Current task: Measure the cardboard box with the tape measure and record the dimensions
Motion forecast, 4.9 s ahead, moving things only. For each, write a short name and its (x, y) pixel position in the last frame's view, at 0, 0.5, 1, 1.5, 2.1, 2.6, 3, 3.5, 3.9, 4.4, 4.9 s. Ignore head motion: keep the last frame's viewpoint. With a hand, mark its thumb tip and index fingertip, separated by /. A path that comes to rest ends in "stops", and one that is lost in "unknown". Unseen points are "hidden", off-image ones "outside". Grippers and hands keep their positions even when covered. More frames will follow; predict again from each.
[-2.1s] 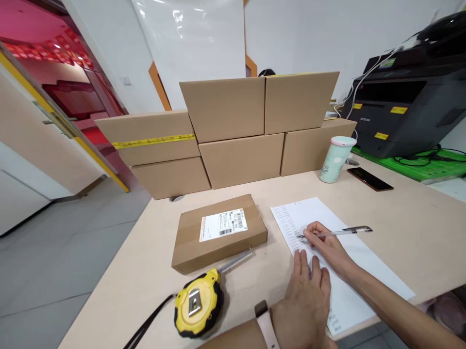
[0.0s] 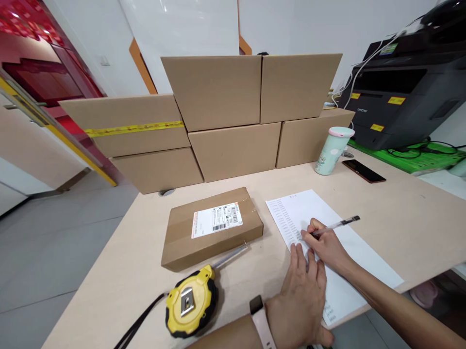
yellow and black tape measure: (191, 302) (191, 302) (191, 302) (191, 302) (191, 302) (191, 302) (191, 302) (191, 302) (198, 305) (145, 286) (183, 223)
clear and black pen: (331, 228) (332, 227) (331, 226) (332, 226) (332, 226) (333, 226) (329, 247) (310, 264) stops
left hand: (343, 341)/(322, 261) (345, 343)/(321, 261) (343, 341)/(322, 262) (346, 343)/(322, 263) (344, 341)/(322, 263) (342, 339)/(322, 263) (344, 344)/(322, 263) (289, 345)/(271, 280) (204, 340)/(189, 281) (133, 336)/(153, 255) (179, 212)/(189, 216)
right hand: (302, 231)/(313, 237) (303, 231)/(314, 238) (303, 231)/(314, 237) (304, 230)/(314, 237) (304, 230)/(315, 236) (305, 229)/(316, 237) (308, 226)/(304, 225) (311, 234)/(297, 224) (309, 231)/(302, 221) (291, 212)/(282, 205) (234, 212)/(230, 201)

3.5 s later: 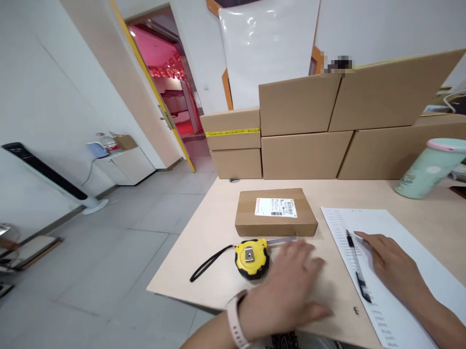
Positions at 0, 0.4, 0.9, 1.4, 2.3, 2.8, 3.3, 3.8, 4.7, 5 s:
yellow and black tape measure: (252, 259) (254, 259) (238, 223) (252, 199) (214, 207) (218, 202) stops
left hand: (331, 315)/(320, 261) (257, 282)/(251, 239) (239, 239)/(243, 208) (254, 189)/(257, 195) (217, 196)/(218, 206) (221, 191)/(223, 200) (220, 190)/(223, 201) stops
right hand: (373, 249)/(356, 234) (372, 240)/(363, 230) (352, 212)/(341, 206) (293, 201)/(288, 192) (300, 201)/(295, 201) (305, 199)/(297, 199) (303, 198)/(299, 199) (303, 200)/(302, 197) stops

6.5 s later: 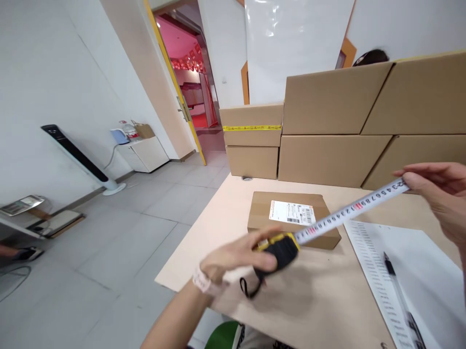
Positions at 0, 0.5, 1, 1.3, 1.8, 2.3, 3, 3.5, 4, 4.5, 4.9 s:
yellow and black tape measure: (277, 254) (321, 301) (319, 294) (300, 294) (300, 296) (299, 295) (300, 294) (300, 293) (300, 293) (280, 313) (241, 264)
left hand: (278, 269)/(286, 231) (330, 303)/(322, 277) (304, 295)/(305, 269) (288, 300)/(302, 252) (295, 317)/(297, 253) (281, 310)/(297, 253) (281, 307)/(299, 253) (282, 311)/(300, 252) (285, 312)/(300, 251) outside/(271, 245) (230, 267)/(233, 229)
right hand: (402, 175)/(398, 170) (290, 188)/(292, 187) (286, 194)/(286, 196) (290, 195)/(287, 197) (292, 195)/(289, 197) (293, 196)/(288, 197) (293, 197)/(288, 197) (292, 197)/(288, 197) (292, 196)/(288, 197) (327, 195)/(317, 190) (343, 250)/(334, 226)

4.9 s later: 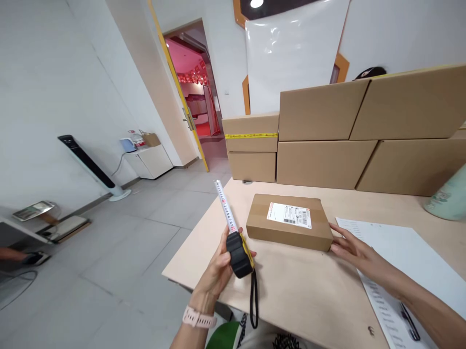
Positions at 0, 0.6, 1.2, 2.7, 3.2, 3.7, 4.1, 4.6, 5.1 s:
small cardboard box with shipping label: (289, 221) (300, 208) (293, 204) (293, 200) stops
yellow and black tape measure: (240, 253) (242, 217) (247, 261) (251, 261) (255, 264) (257, 266) (257, 266) (257, 266) (263, 277)
left hand: (230, 254)/(233, 224) (226, 213)/(244, 189) (229, 235)/(270, 213) (236, 227)/(276, 222) (238, 232)/(276, 227) (240, 235)/(279, 225) (241, 235)/(282, 223) (241, 235)/(278, 223) (242, 290)/(283, 233)
right hand: (332, 241)/(326, 222) (325, 215)/(334, 192) (324, 207)/(324, 192) (297, 169)/(294, 182) (301, 172)/(296, 185) (301, 171)/(297, 183) (301, 171)/(296, 183) (302, 171)/(296, 183) (306, 166)/(310, 167)

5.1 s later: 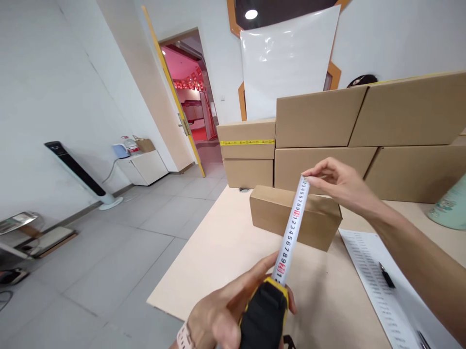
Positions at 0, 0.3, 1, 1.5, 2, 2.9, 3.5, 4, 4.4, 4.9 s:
yellow and black tape measure: (265, 316) (275, 331) (258, 271) (257, 273) (255, 266) stops
clear and black pen: (404, 309) (404, 309) (404, 309) (404, 309) (409, 313) (462, 305) (465, 292) outside stops
left hand: (239, 347)/(286, 257) outside/(288, 277) (249, 294)/(276, 261) (245, 291)/(277, 258) outside/(384, 343) outside/(407, 325) outside/(410, 327) outside/(410, 326) outside/(410, 325) outside/(409, 325)
right hand: (309, 178)/(312, 178) (357, 212)/(347, 198) (334, 277)/(331, 283) (326, 274)/(323, 282) (385, 278)/(392, 281) (395, 264)/(396, 281) (397, 277)/(423, 298) stops

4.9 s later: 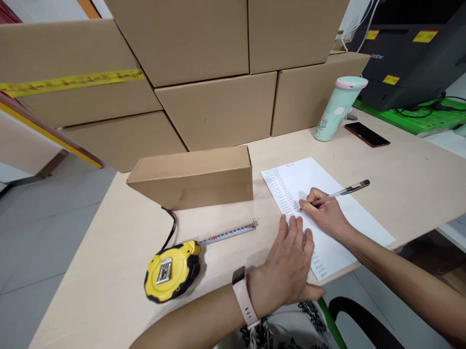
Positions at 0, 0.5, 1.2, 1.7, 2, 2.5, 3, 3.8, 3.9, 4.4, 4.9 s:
small cardboard box with shipping label: (194, 176) (194, 176) (194, 176) (194, 176) (194, 176) (194, 176) (194, 176) (194, 176) (194, 176) (201, 192) (208, 241)
yellow and black tape measure: (172, 271) (172, 271) (172, 271) (172, 271) (172, 271) (172, 271) (172, 271) (172, 271) (173, 279) outside hidden
clear and black pen: (336, 196) (336, 196) (336, 196) (336, 194) (337, 194) (337, 194) (338, 193) (294, 297) stops
left hand: (329, 297)/(308, 231) (330, 297)/(308, 231) (331, 296)/(309, 231) (332, 297)/(309, 231) (330, 295)/(309, 231) (328, 296)/(309, 231) (331, 298)/(309, 230) (196, 322)/(180, 247) (183, 326)/(170, 250) outside/(84, 313) unknown
right hand: (301, 201)/(314, 208) (301, 201)/(315, 208) (302, 201)/(315, 207) (302, 200)/(315, 207) (303, 199)/(316, 207) (304, 200)/(317, 206) (305, 199)/(318, 206) (298, 203)/(291, 185) (287, 200)/(281, 174) (221, 189)/(214, 157) (262, 252)/(235, 260)

